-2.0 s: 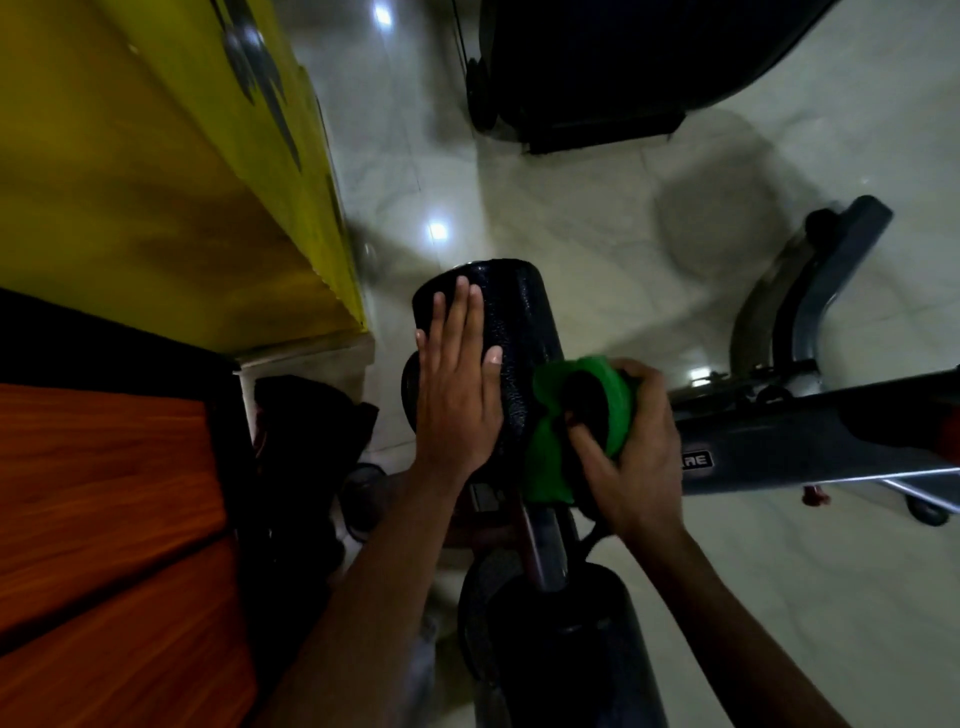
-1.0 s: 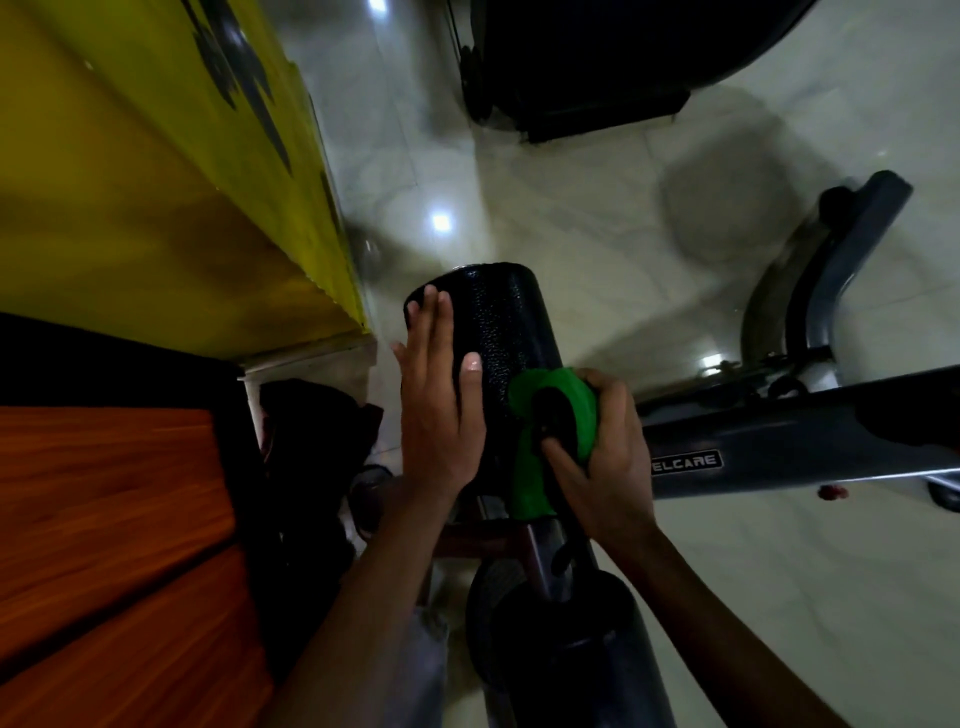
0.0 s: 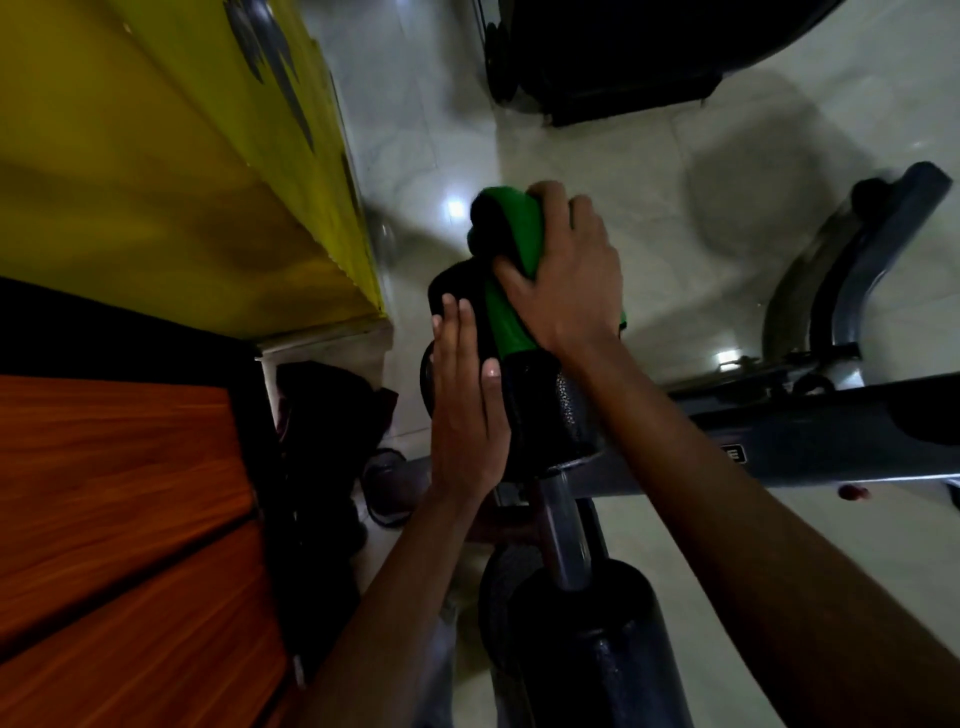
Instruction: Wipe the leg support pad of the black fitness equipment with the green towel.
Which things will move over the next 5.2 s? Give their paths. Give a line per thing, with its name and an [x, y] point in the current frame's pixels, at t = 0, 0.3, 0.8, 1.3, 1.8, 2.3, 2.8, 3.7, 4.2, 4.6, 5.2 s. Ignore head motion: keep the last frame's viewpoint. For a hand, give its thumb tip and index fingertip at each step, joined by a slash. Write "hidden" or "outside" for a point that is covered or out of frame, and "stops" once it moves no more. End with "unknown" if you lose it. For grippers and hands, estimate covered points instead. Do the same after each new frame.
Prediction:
green towel: [510, 258] [560, 428] [540, 399] [513, 260] [593, 430] [525, 279] [568, 442] [501, 231] [562, 431] [529, 396] [545, 402]
left hand: [486, 356]/[458, 305] [490, 352]/[468, 299] [467, 349]/[438, 309] [480, 352]/[456, 304] [524, 308]/[502, 257] [480, 323]/[456, 278] [459, 330]/[440, 290] [475, 354]/[449, 311] [501, 338]/[481, 289] [455, 361]/[434, 315] [460, 353]/[436, 311]
right hand: [492, 252]/[534, 202] [546, 443]/[586, 371] [523, 411]/[567, 350] [498, 271]/[544, 221] [591, 431]/[624, 388] [508, 254]/[553, 222] [550, 463]/[592, 391] [485, 235]/[531, 185] [549, 445]/[584, 379] [515, 414]/[556, 348] [531, 408]/[573, 340]

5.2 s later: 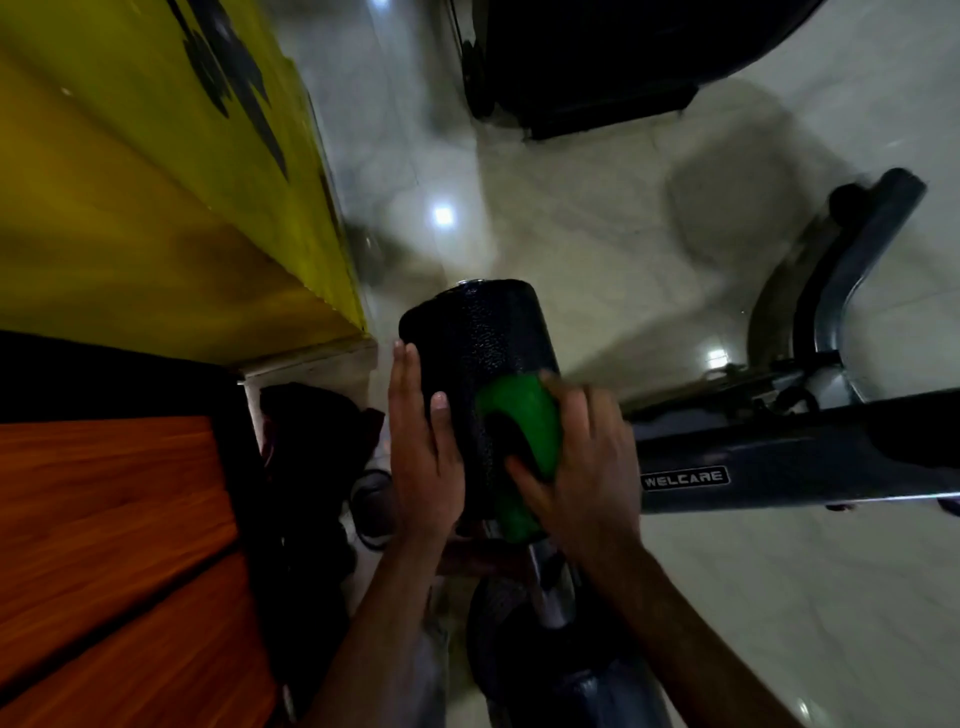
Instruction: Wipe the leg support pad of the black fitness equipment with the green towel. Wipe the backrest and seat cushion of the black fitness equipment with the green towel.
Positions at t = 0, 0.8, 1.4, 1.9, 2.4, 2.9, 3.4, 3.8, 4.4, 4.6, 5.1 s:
green towel: [521, 441] [464, 279] [588, 494] [647, 388] hidden hidden hidden hidden hidden hidden hidden
left hand: [434, 392]/[410, 347] [448, 377]/[425, 329] [452, 374]/[428, 326] [527, 386]/[493, 308] unknown
right hand: [506, 449]/[547, 377] [452, 276]/[494, 228] [582, 474]/[607, 457] [647, 346]/[695, 298] unknown

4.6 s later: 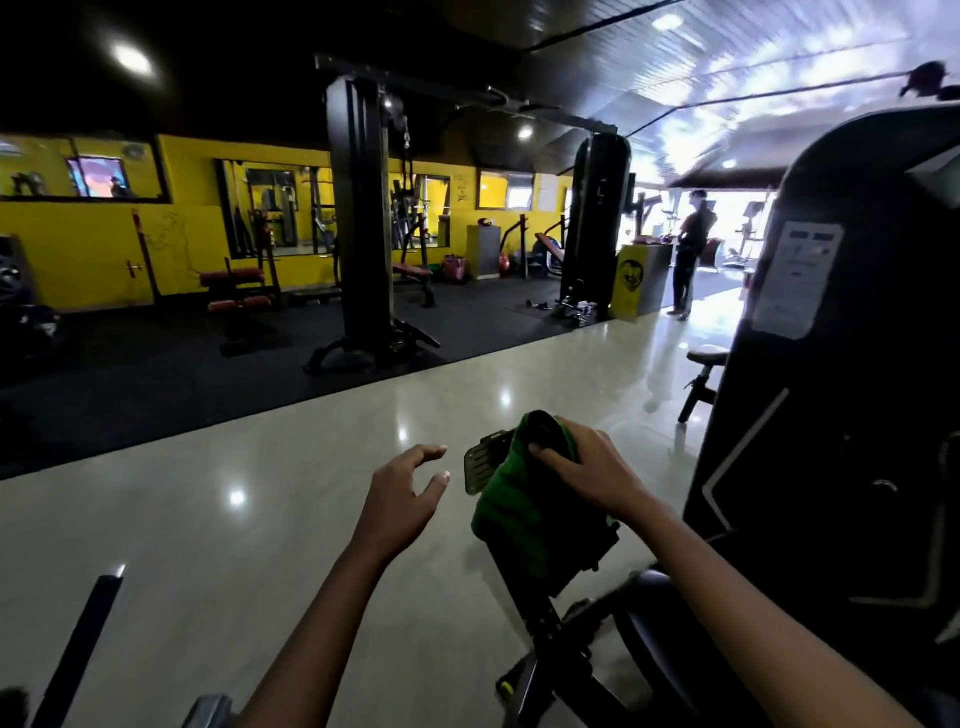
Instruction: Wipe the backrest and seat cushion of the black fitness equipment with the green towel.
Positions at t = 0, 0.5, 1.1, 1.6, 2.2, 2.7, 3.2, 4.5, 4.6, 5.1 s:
green towel: [535, 503] [553, 421] [659, 394] [669, 401] [665, 509] [726, 630] [764, 668] [790, 646] [788, 656] [763, 712]
left hand: [446, 474]/[449, 450] [522, 403]/[528, 391] [641, 395]/[650, 399] [700, 392]/[703, 413] [684, 512]/[681, 521] [698, 563]/[711, 579] [700, 604]/[720, 610] stops
right hand: [534, 445]/[539, 446] [565, 378]/[569, 377] [689, 361]/[682, 365] [635, 393]/[682, 377] [643, 507]/[685, 491] [710, 616]/[755, 641] [746, 655]/[779, 676] [777, 644]/[809, 654] [771, 653]/[802, 664] [732, 691]/[766, 727]

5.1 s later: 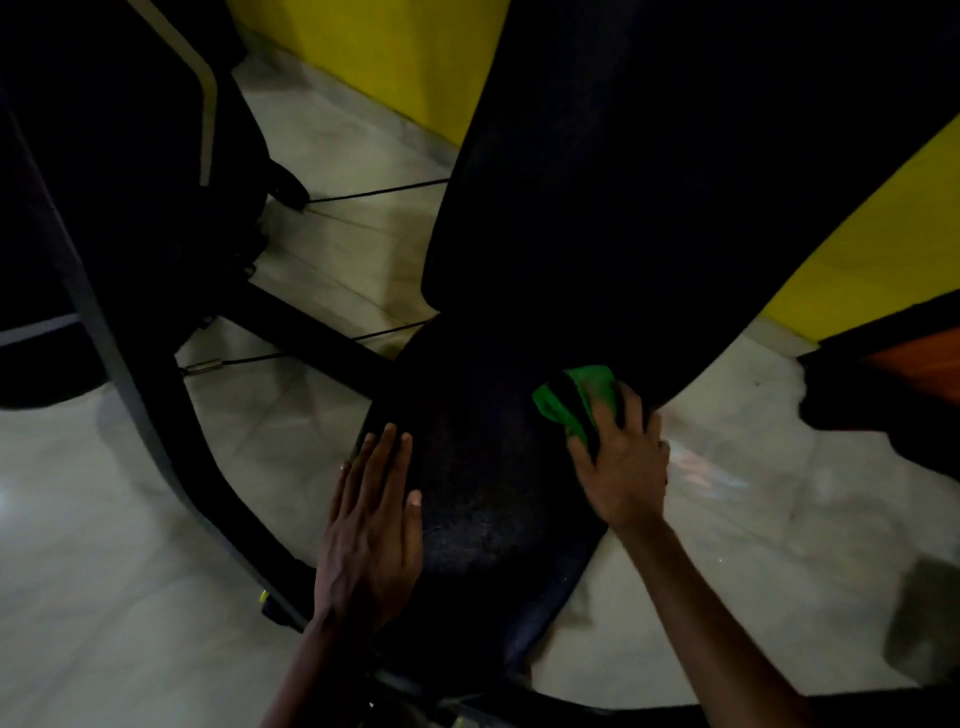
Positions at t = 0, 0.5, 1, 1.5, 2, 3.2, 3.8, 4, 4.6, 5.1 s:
green towel: [578, 402] [590, 402] [503, 531] [451, 607] [474, 434] [439, 452] [407, 422] [379, 488] [376, 489] [368, 511]
left hand: [412, 492]/[406, 434] [409, 493]/[412, 438] [408, 490]/[413, 438] [394, 494]/[408, 441] [392, 497]/[393, 444] [444, 348]/[476, 330] [442, 346]/[478, 329] [438, 350]/[472, 331] [430, 366]/[467, 340] [430, 370]/[462, 342]
right hand: [569, 448]/[589, 400] [585, 424]/[618, 390] [504, 562]/[519, 490] [445, 682]/[434, 596] [478, 492]/[486, 425] [432, 483]/[442, 419] [402, 464]/[404, 403] [359, 579]/[342, 493] [373, 533]/[350, 465] [366, 573]/[340, 495]

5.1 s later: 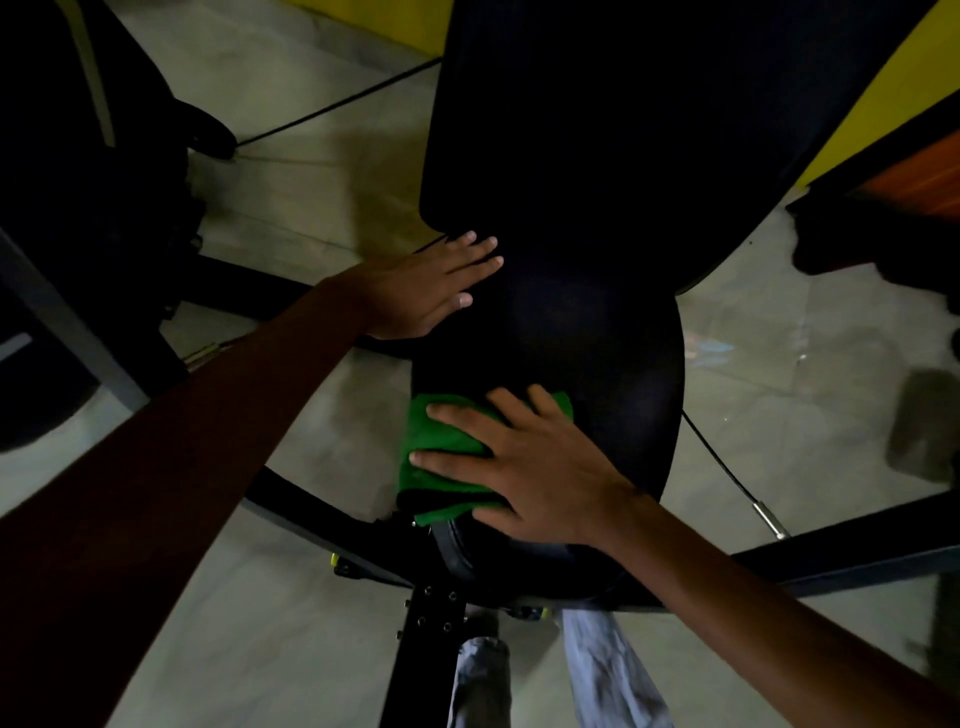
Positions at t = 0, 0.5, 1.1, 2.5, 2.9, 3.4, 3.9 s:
green towel: [454, 455] [459, 525] [601, 545] [693, 403] [664, 481] [576, 274] [539, 259]
left hand: [470, 296]/[490, 258] [475, 313]/[485, 264] [544, 374]/[528, 321] [617, 404]/[598, 340] [616, 408]/[590, 349] [591, 410]/[551, 364] [575, 406]/[539, 365]
right hand: [470, 514]/[422, 446] [477, 578]/[420, 510] [614, 571]/[597, 497] [694, 416]/[694, 385] [677, 470]/[691, 433] [587, 295]/[578, 237] [547, 276]/[539, 217]

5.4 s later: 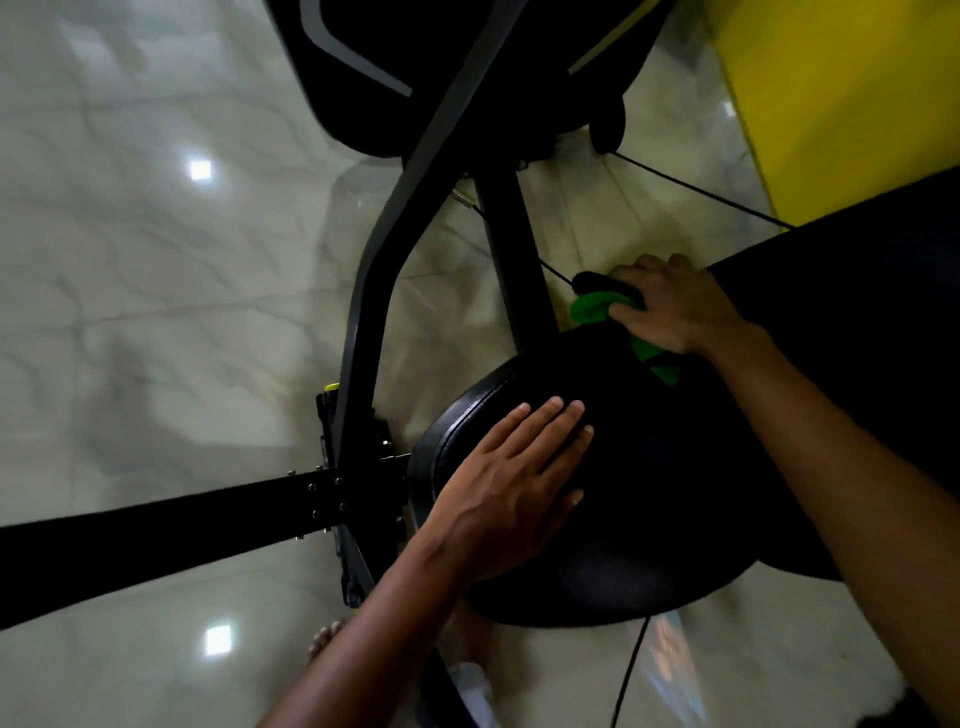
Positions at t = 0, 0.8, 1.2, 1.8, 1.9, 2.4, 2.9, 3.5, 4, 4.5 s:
green towel: [618, 320] [565, 476] [452, 414] [514, 526] [561, 506] [587, 541] outside hidden hidden hidden
left hand: [572, 488]/[578, 427] [560, 379]/[602, 367] [560, 370]/[607, 369] [569, 413]/[611, 377] [571, 416]/[609, 381] [584, 420]/[610, 394] outside unknown
right hand: [606, 303]/[608, 269] [531, 513]/[580, 457] [406, 458]/[433, 401] [498, 575]/[499, 513] [542, 541]/[562, 482] [557, 582]/[601, 526] unknown

